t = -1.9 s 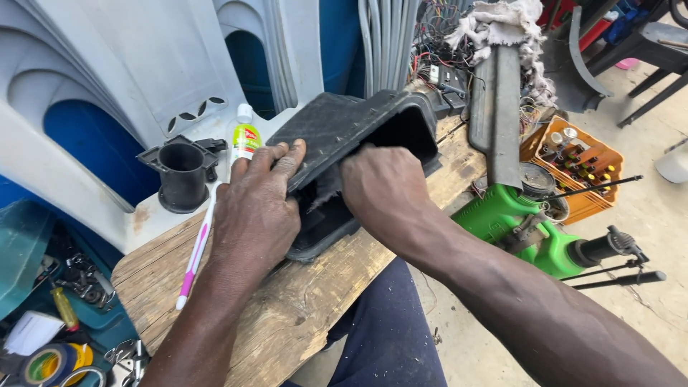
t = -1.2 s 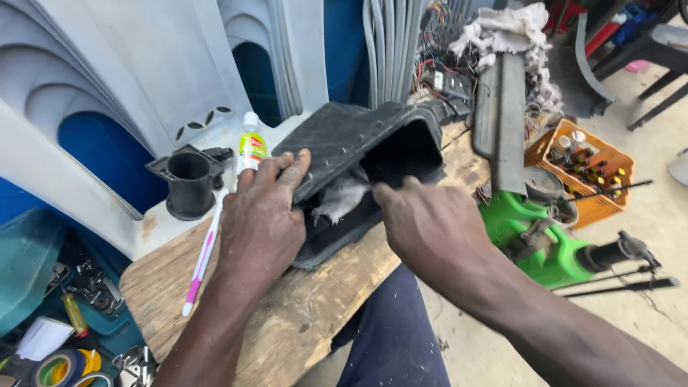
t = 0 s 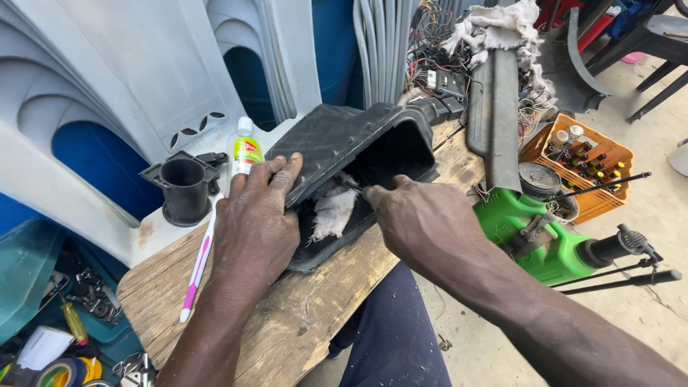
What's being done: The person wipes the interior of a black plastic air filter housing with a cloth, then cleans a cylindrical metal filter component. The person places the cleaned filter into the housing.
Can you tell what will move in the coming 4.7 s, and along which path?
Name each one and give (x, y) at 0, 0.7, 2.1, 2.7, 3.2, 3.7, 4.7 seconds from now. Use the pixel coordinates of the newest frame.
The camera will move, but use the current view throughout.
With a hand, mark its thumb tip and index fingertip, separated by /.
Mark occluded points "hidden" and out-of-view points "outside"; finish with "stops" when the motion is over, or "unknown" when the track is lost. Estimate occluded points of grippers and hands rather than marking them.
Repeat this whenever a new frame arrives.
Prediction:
black plastic air filter housing: (349, 175) (341, 173) (332, 172) (327, 176) (340, 174) (339, 172) (339, 166)
small grey cleaning cloth: (333, 210) (326, 199) (330, 193) (328, 187) (325, 219) (321, 223) (313, 214)
clear-handled screwdriver: (354, 188) (348, 173) hidden hidden (363, 246) (349, 205) hidden
right hand: (397, 203)/(382, 202) (370, 175)/(368, 183) (369, 176)/(377, 191) (371, 187)/(372, 186) (393, 282)/(385, 248) (392, 227)/(365, 206) (346, 225)/(353, 212)

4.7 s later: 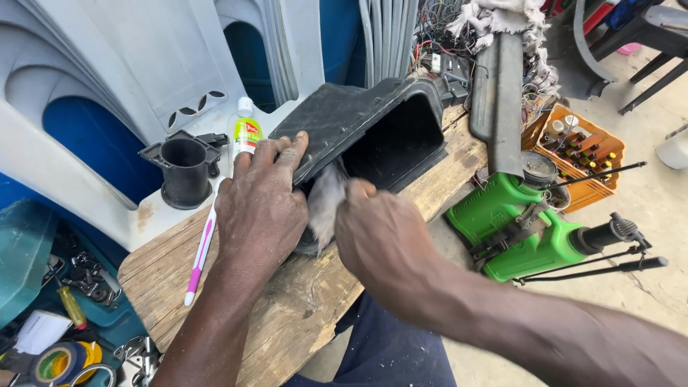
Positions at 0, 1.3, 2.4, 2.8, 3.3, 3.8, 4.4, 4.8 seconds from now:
black plastic air filter housing: (355, 154) (373, 152) (394, 140) (389, 143) (388, 146) (362, 152) (354, 168) (380, 135)
small grey cleaning cloth: (326, 202) hidden (369, 234) (377, 225) (344, 155) (389, 188) (447, 164) (457, 147)
clear-handled screwdriver: hidden hidden (337, 269) (350, 248) (361, 238) (371, 228) (401, 195) (415, 180)
left hand: (290, 197)/(305, 138) (300, 201)/(317, 140) (344, 140)/(312, 162) (312, 126)/(291, 174) (309, 128)/(317, 142) (280, 130)/(290, 150) (317, 191)/(281, 158) (277, 258)/(280, 247)
right hand: (360, 214)/(366, 201) (361, 198)/(359, 205) (376, 280)/(356, 251) (387, 256)/(367, 223) (336, 184)/(328, 182) (403, 250)/(395, 218) (400, 191)/(392, 176) (479, 199)/(489, 185)

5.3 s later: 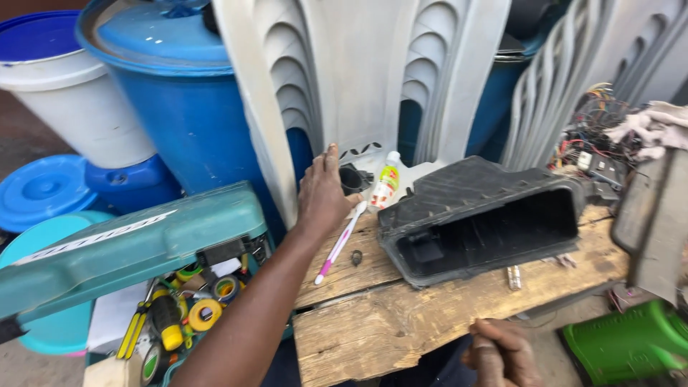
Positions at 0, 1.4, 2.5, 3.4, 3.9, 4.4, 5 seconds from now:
black plastic air filter housing: (478, 220) (478, 220) (478, 220) (478, 220) (478, 220) (482, 247) (508, 255)
small grey cleaning cloth: (565, 260) (582, 256) (592, 285) (453, 272) (434, 298) (440, 310) (448, 329)
black cylindrical filter tube with square flange: (350, 178) (404, 290) (443, 371) (328, 351) (370, 348) (375, 340) (375, 343)
clear-handled screwdriver: (514, 276) (514, 276) hidden (344, 276) (375, 273) (365, 264) (343, 286)
left hand: (361, 198)/(331, 148) (420, 330)/(374, 226) outside/(456, 322) (370, 329)/(373, 287) (398, 320)/(391, 308) (399, 313)/(395, 302) (394, 326)/(389, 248)
right hand: (482, 337)/(480, 327) (578, 268)/(583, 252) (622, 269)/(607, 241) (444, 271)/(444, 262) (425, 259)/(418, 260) (413, 270)/(412, 283) (449, 310)/(440, 296)

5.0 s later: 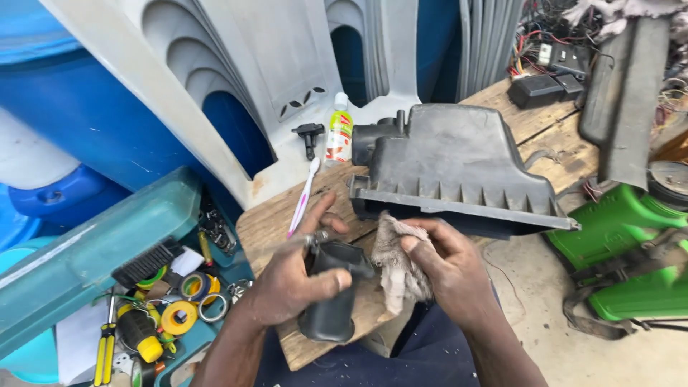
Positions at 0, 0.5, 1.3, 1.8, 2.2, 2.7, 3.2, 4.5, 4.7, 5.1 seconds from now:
small grey cleaning cloth: (400, 261) (394, 271) (398, 238) (401, 230) (388, 241) (386, 266) (393, 294) (388, 358) (387, 369) (405, 366)
black cylindrical filter tube with square flange: (332, 292) (348, 264) (378, 282) (383, 276) (359, 277) (349, 290) (360, 311) (379, 330) (382, 334) (381, 327)
clear-handled screwdriver: (299, 243) (331, 287) (256, 237) (241, 269) (236, 313) stops
left hand: (344, 273)/(333, 194) (357, 288)/(351, 199) (258, 259)/(248, 243) (242, 287)/(208, 259) (321, 313)/(307, 262) (369, 325)/(356, 256) (354, 325)/(373, 275) (359, 340)/(387, 298) (357, 332)/(384, 297) (369, 330)/(396, 290)
right hand: (406, 241)/(397, 229) (395, 286)/(390, 245) (385, 295)/(385, 250) (392, 288)/(385, 242) (356, 303)/(368, 261) (400, 305)/(395, 284) (371, 356)/(386, 349) (400, 349)/(411, 354) (395, 376)/(386, 369) (380, 385)/(380, 344)

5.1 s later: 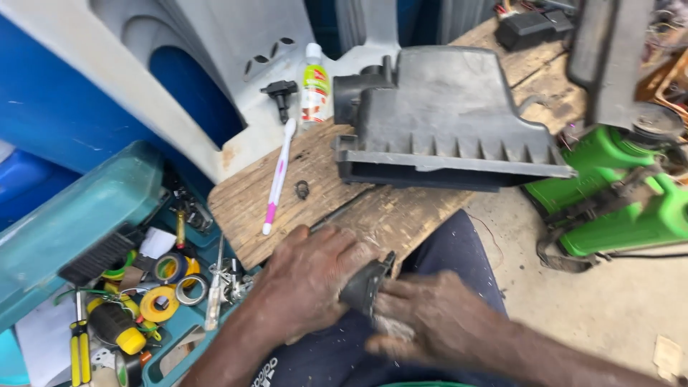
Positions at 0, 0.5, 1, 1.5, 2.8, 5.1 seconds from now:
small grey cleaning cloth: (391, 325) (411, 326) (391, 341) hidden (380, 253) hidden
black cylindrical filter tube with square flange: (364, 288) (366, 286) (364, 298) (372, 293) (342, 271) hidden
left hand: (352, 292)/(377, 250) (359, 316)/(365, 221) (348, 256)/(359, 253) (345, 258)/(359, 235) (336, 261)/(338, 263) unknown
right hand: (367, 347)/(364, 305) (374, 318)/(360, 312) (377, 362)/(364, 338) (392, 325)/(403, 327) (376, 297)/(369, 262) (307, 285)/(341, 210)

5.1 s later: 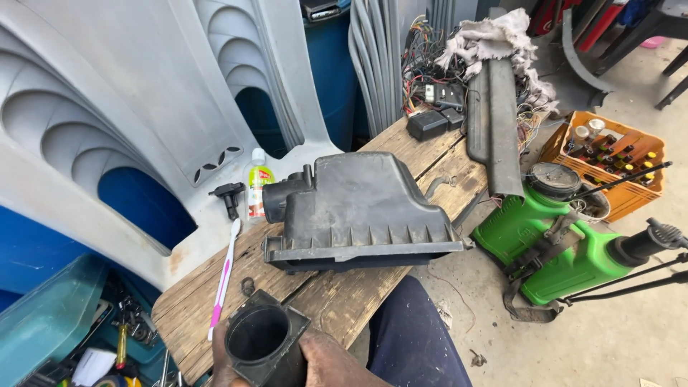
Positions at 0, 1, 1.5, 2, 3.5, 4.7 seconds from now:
black plastic air filter housing: (360, 212) (360, 212) (360, 212) (360, 212) (390, 195) (342, 157)
small grey cleaning cloth: hidden hidden (353, 300) (293, 344) (316, 332) (316, 332)
black cylindrical filter tube with square flange: hidden (297, 346) (303, 347) (295, 338) (439, 272) (402, 251)
right hand: (270, 357)/(297, 280) outside/(272, 372) (356, 322)/(330, 298) (320, 361)/(304, 336) (476, 315)/(437, 252) (416, 248)/(404, 213)

